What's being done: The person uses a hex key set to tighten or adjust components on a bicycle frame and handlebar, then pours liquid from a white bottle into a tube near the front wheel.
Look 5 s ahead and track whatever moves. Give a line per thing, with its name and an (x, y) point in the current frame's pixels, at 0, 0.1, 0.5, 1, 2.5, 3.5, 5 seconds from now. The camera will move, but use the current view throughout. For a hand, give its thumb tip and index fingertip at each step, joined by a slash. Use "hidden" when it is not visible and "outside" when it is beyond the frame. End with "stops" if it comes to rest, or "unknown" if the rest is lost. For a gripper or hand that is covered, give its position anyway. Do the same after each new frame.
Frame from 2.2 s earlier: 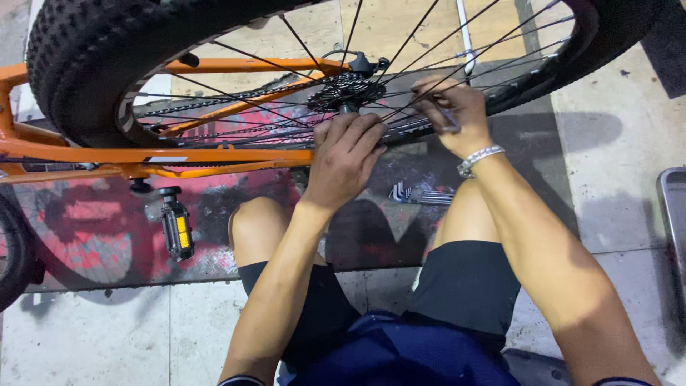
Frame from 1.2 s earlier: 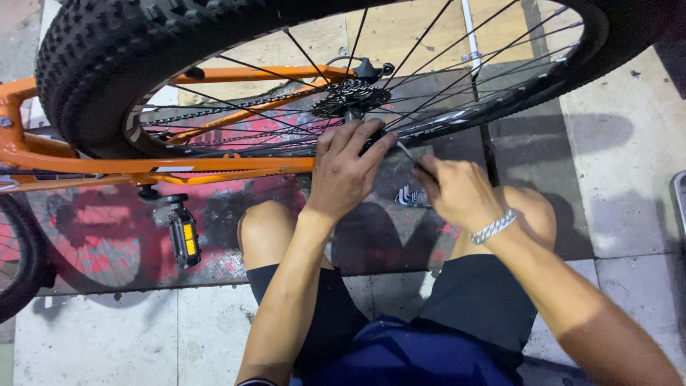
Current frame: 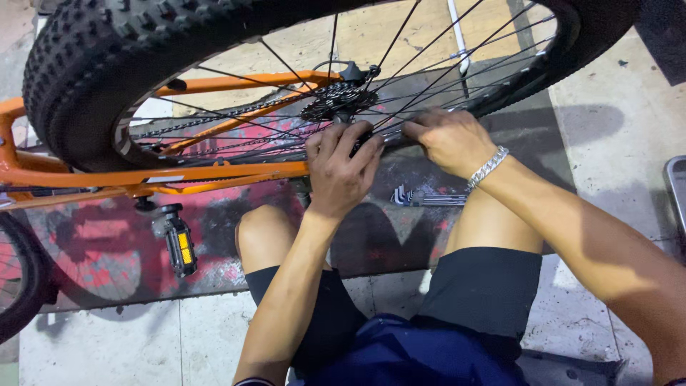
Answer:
single silver hex key: (399, 134) (400, 138) (401, 150) (397, 152) (381, 139) (337, 127) (348, 177)
left hand: (378, 148)/(382, 138) (376, 149)/(384, 137) (376, 154)/(383, 139) (349, 160)/(323, 127) (301, 161)/(291, 145) (320, 148)/(315, 133) (325, 150)/(318, 135)
right hand: (424, 138)/(409, 131) (424, 144)/(413, 140) (419, 161)/(416, 153) (410, 160)/(416, 175) (385, 132)/(386, 139) (341, 135)/(339, 125) (351, 214)/(355, 231)

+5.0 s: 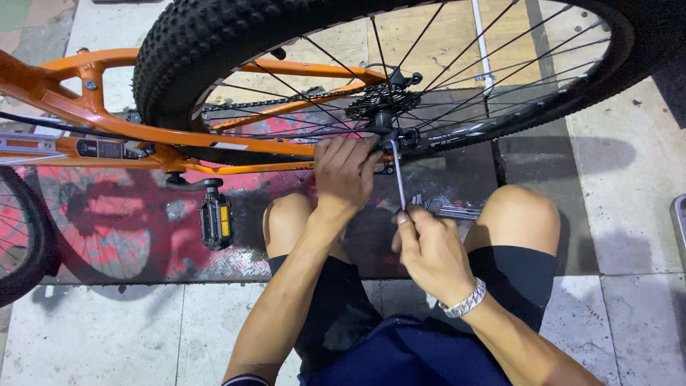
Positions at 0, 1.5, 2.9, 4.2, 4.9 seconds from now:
single silver hex key: (400, 180) hidden hidden (422, 148) (425, 143)
right hand: (400, 215)/(400, 232) (404, 147)/(397, 140) (415, 131)/(412, 140) (425, 147)/(426, 145) (423, 141)/(423, 149)

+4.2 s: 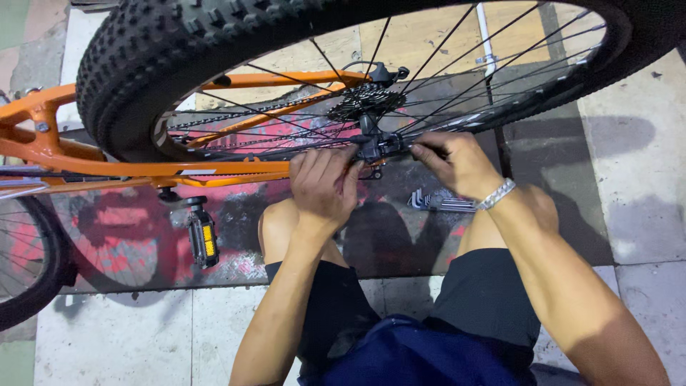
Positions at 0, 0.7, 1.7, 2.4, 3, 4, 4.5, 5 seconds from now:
single silver hex key: (413, 149) (416, 144) (635, 192) hidden hidden hidden hidden hidden
hex key set in blue holder: (439, 202) (439, 202) (467, 203) hidden hidden hidden hidden hidden
left hand: (359, 163)/(353, 146) (358, 169)/(348, 150) (460, 240)/(440, 216) unknown
right hand: (415, 149)/(417, 145) (412, 143)/(414, 150) outside/(667, 156) unknown

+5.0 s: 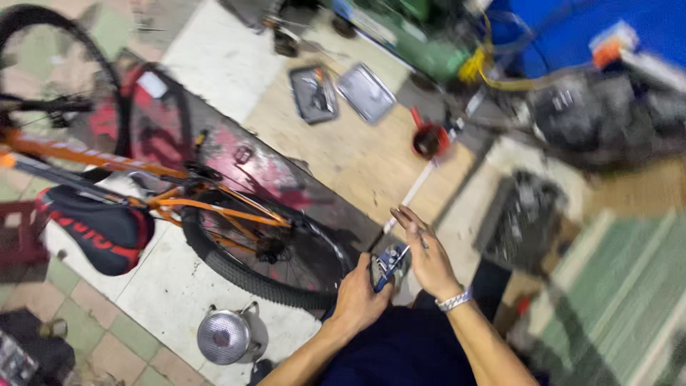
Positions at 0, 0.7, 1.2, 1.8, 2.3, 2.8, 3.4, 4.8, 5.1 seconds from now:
hex key set in blue holder: (386, 268) outside outside outside outside hidden hidden hidden hidden
scissors with yellow and orange handles: hidden hidden hidden outside outside outside (18, 46) (36, 42) (29, 43)
left hand: (390, 283)/(373, 263) (309, 11)/(287, 7) outside outside outside outside outside outside outside/(8, 89)
right hand: (411, 226)/(397, 213) outside outside outside outside outside (7, 56)/(36, 61) (32, 53)/(50, 60) (24, 54)/(43, 63)

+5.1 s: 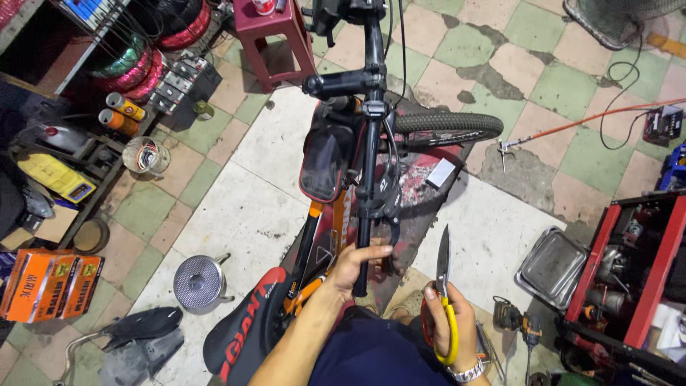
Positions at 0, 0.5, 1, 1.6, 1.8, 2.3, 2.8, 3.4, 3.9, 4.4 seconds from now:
scissors with yellow and orange handles: (442, 298) (481, 87) outside outside outside outside outside outside outside outside
left hand: (385, 248)/(391, 251) (361, 209)/(330, 204) outside outside outside outside outside outside outside outside
right hand: (428, 290)/(424, 297) (472, 89)/(461, 104) outside outside outside outside outside outside outside outside

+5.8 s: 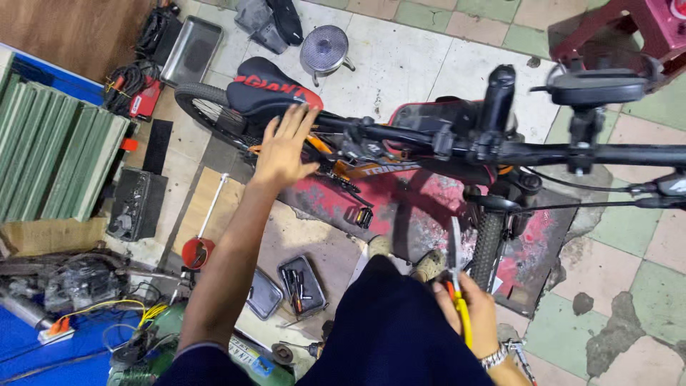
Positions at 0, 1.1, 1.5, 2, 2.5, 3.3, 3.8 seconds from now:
scissors with yellow and orange handles: (456, 284) (425, 304) (444, 319) (474, 336) (476, 331) (444, 320) (462, 329)
left hand: (318, 168)/(314, 109) (347, 198)/(326, 146) (456, 282)/(473, 315) (475, 297)/(497, 320) (473, 292)/(496, 314) (448, 272)/(448, 293) (485, 291)/(477, 303)
right hand: (439, 287)/(445, 283) (415, 300)/(443, 289) (608, 352)/(674, 298) outside outside outside (530, 345)/(534, 327)

